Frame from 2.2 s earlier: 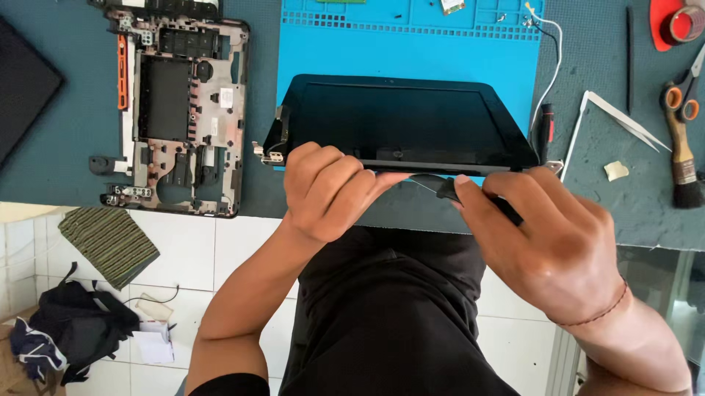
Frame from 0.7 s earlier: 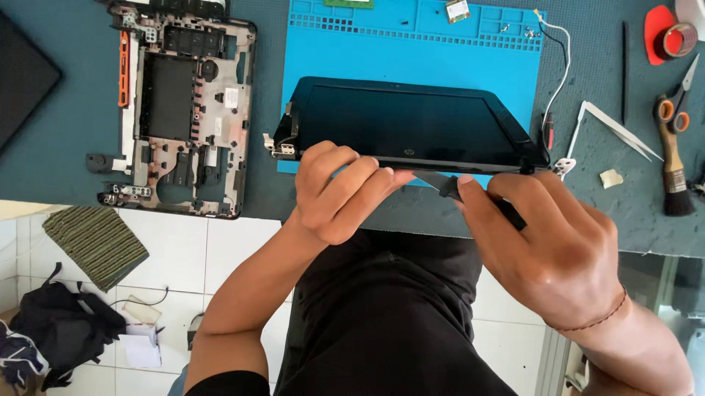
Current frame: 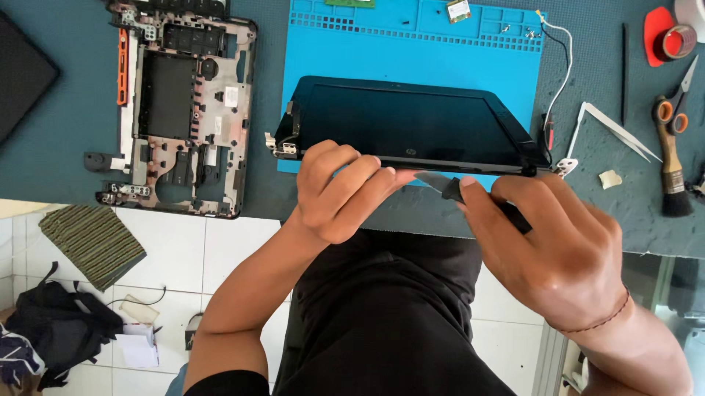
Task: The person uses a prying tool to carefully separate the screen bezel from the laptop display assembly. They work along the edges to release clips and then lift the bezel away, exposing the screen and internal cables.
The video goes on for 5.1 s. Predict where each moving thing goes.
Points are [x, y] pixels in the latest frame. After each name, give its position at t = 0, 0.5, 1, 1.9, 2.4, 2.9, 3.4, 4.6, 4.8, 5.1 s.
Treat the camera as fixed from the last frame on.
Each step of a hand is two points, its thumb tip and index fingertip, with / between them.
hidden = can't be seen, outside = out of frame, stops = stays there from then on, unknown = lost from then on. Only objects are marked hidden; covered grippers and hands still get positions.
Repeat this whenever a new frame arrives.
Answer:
black laptop display assembly: [409, 123] [410, 122] [409, 122] [409, 125] [409, 127] [410, 124] [406, 131] [406, 135] [401, 137] [397, 125]
black-handled metal prying tool: [474, 196] [474, 194] [474, 192] [472, 198] [471, 199] [523, 211] [523, 217] [527, 218] [518, 217] [509, 207]
left hand: [411, 173]/[391, 170] [414, 174]/[392, 168] [414, 174]/[390, 170] [416, 182]/[387, 176] [420, 184]/[390, 180] [417, 170]/[395, 173] [447, 188]/[424, 165] [436, 207]/[411, 174] [432, 209]/[412, 173] [429, 195]/[409, 164]
right hand: [476, 182]/[468, 190] [480, 181]/[468, 185] [478, 179]/[467, 184] [478, 183]/[467, 195] [487, 193]/[466, 191] [519, 205]/[521, 205] [516, 207]/[517, 215] [524, 213]/[521, 210] [520, 208]/[516, 214] [511, 193]/[505, 197]

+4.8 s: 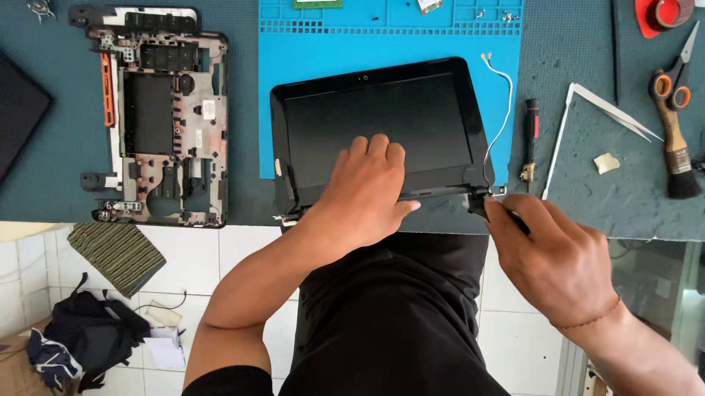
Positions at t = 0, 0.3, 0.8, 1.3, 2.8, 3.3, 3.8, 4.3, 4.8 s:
black laptop display assembly: [377, 136] [372, 125] [372, 118] [368, 119] [364, 118] [365, 116] [366, 116] [364, 116] [356, 129]
black-handled metal prying tool: [495, 212] [486, 202] [492, 195] [484, 198] [516, 198] [511, 184] [503, 188] [466, 196] [466, 196]
left hand: [414, 207]/[390, 172] [411, 193]/[386, 164] [407, 192]/[390, 163] [406, 192]/[385, 164] [458, 161]/[445, 172] [454, 177]/[456, 171] [467, 173]/[453, 171] [464, 170]/[452, 172] [452, 183]/[454, 167]
right hand: [496, 203]/[492, 210] [486, 188]/[480, 192] [490, 186]/[484, 192] [464, 193]/[468, 189] [496, 197]/[495, 200] [479, 189]/[482, 190] [472, 178]/[482, 173] [472, 174]/[481, 172] [456, 176]/[463, 162]

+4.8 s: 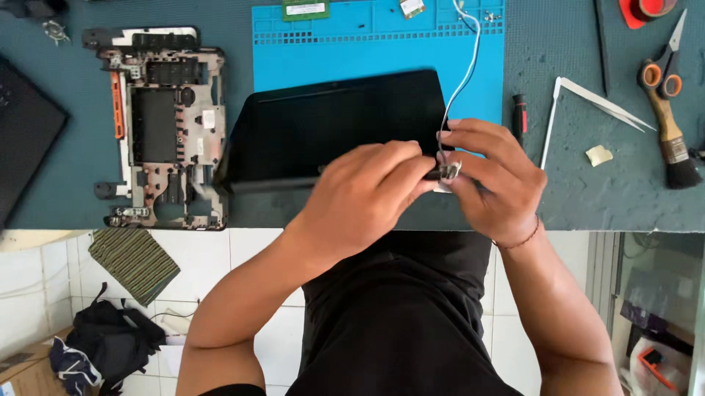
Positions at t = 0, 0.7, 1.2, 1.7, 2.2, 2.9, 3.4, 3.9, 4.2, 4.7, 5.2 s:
black laptop display assembly: [336, 130] [315, 113] [317, 112] [315, 114] [315, 123] [316, 134] [318, 142] [335, 153] [341, 145] [342, 134] [340, 133]
black-handled metal prying tool: [479, 187] [479, 187] [479, 187] [479, 187] [479, 187] [479, 187] [479, 187] [479, 187] [479, 187] [478, 187] [506, 192]
left hand: [429, 177]/[429, 161] [413, 138]/[433, 128] [414, 145]/[433, 137] [411, 148]/[429, 145] [407, 162]/[425, 152] [407, 196]/[415, 188] [413, 207]/[413, 203] [383, 207]/[389, 191] [378, 208]/[373, 189] [387, 200]/[374, 175] [368, 173]/[360, 175]
right hand: [433, 171]/[440, 157] [436, 147]/[446, 129] [436, 152]/[440, 135] [435, 156]/[438, 141] [434, 167]/[436, 148] [430, 192]/[438, 191] [421, 202]/[424, 190] [436, 200]/[432, 201] [434, 194]/[435, 196] [468, 194]/[472, 189] [449, 106]/[444, 93]

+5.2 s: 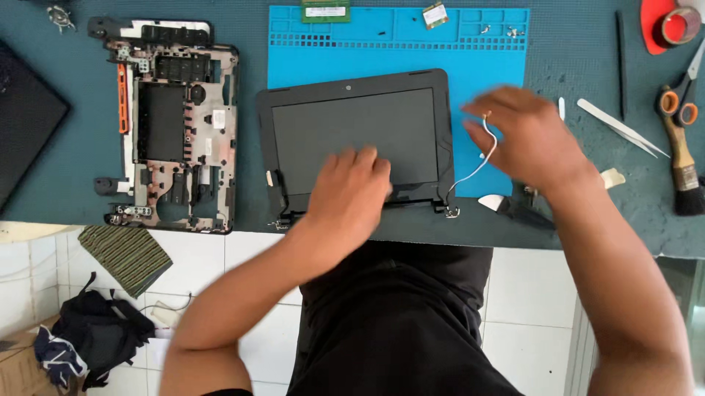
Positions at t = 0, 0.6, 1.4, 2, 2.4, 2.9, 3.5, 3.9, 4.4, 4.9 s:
black laptop display assembly: [355, 142] [358, 145] [357, 146] [354, 150] [354, 151] [373, 154] [379, 157] stops
left hand: [380, 184]/[373, 186] [365, 92]/[370, 96] [375, 75]/[374, 90] [315, 101]/[323, 105] [319, 93]/[329, 106] [289, 98]/[296, 103] [304, 95]/[312, 100] [306, 93]/[311, 96] [317, 104]/[329, 103] [358, 90]/[360, 99]
right hand: [468, 123]/[465, 109] [432, 85]/[431, 92] [420, 87]/[420, 86] [395, 90]/[398, 91] [397, 92]/[396, 100] [406, 109]/[407, 103] [363, 101]/[366, 106] [360, 100]/[357, 98] [440, 118]/[442, 109] [432, 110]/[435, 105]

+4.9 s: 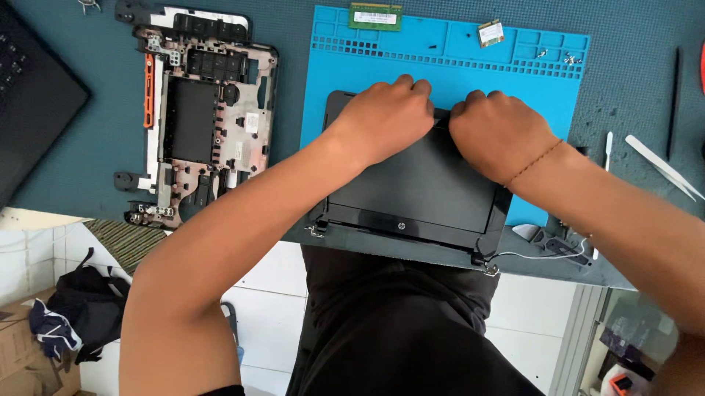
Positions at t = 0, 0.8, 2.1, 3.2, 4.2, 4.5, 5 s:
black laptop display assembly: [415, 174] [416, 174] [415, 176] [402, 178] [404, 175] [406, 174] [444, 156]
left hand: [403, 106]/[405, 116] [453, 129]/[458, 131] [481, 117]/[472, 137] [483, 114]/[481, 116] [427, 114]/[445, 117] [452, 122]/[440, 86] [525, 116]/[514, 129]
right hand: [475, 131]/[479, 126] [513, 153]/[516, 129] [494, 146]/[514, 140] [486, 142]/[505, 153] [497, 169]/[511, 161] [499, 169]/[515, 154] [559, 170]/[605, 161]

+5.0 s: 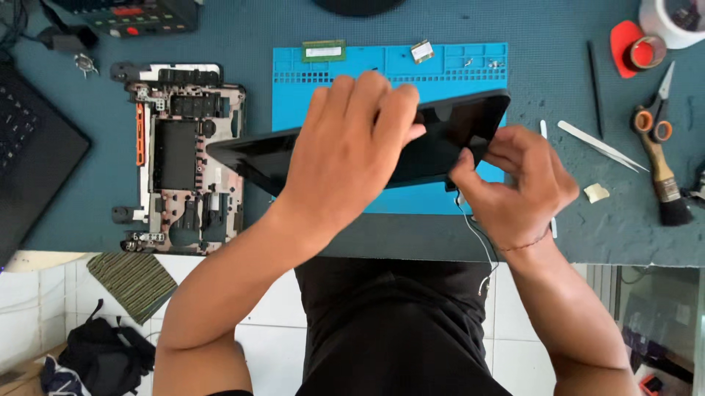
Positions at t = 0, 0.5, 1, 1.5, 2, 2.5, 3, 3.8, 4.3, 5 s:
black laptop display assembly: [366, 147] [373, 179] [376, 184] [376, 175] [376, 176] [354, 188] stops
black-handled metal prying tool: hidden hidden hidden [507, 224] [547, 191] [443, 149] [436, 145] [433, 150] [430, 149] [427, 149]
left hand: [418, 105]/[394, 111] [429, 157]/[420, 164] [447, 177]/[425, 173] [448, 164]/[419, 158] [361, 170]/[366, 174] [365, 171]/[365, 174] [355, 178]/[363, 177] [356, 172]/[364, 176] [364, 166]/[365, 177] [369, 164]/[367, 173]
right hand: [472, 149]/[500, 135] [475, 178]/[510, 169] [473, 187]/[519, 181] [506, 232]/[511, 207] [545, 206]/[541, 198] [459, 143]/[429, 137] [455, 137]/[422, 141] [452, 142]/[419, 144] [449, 133]/[420, 138] [436, 131]/[417, 144]

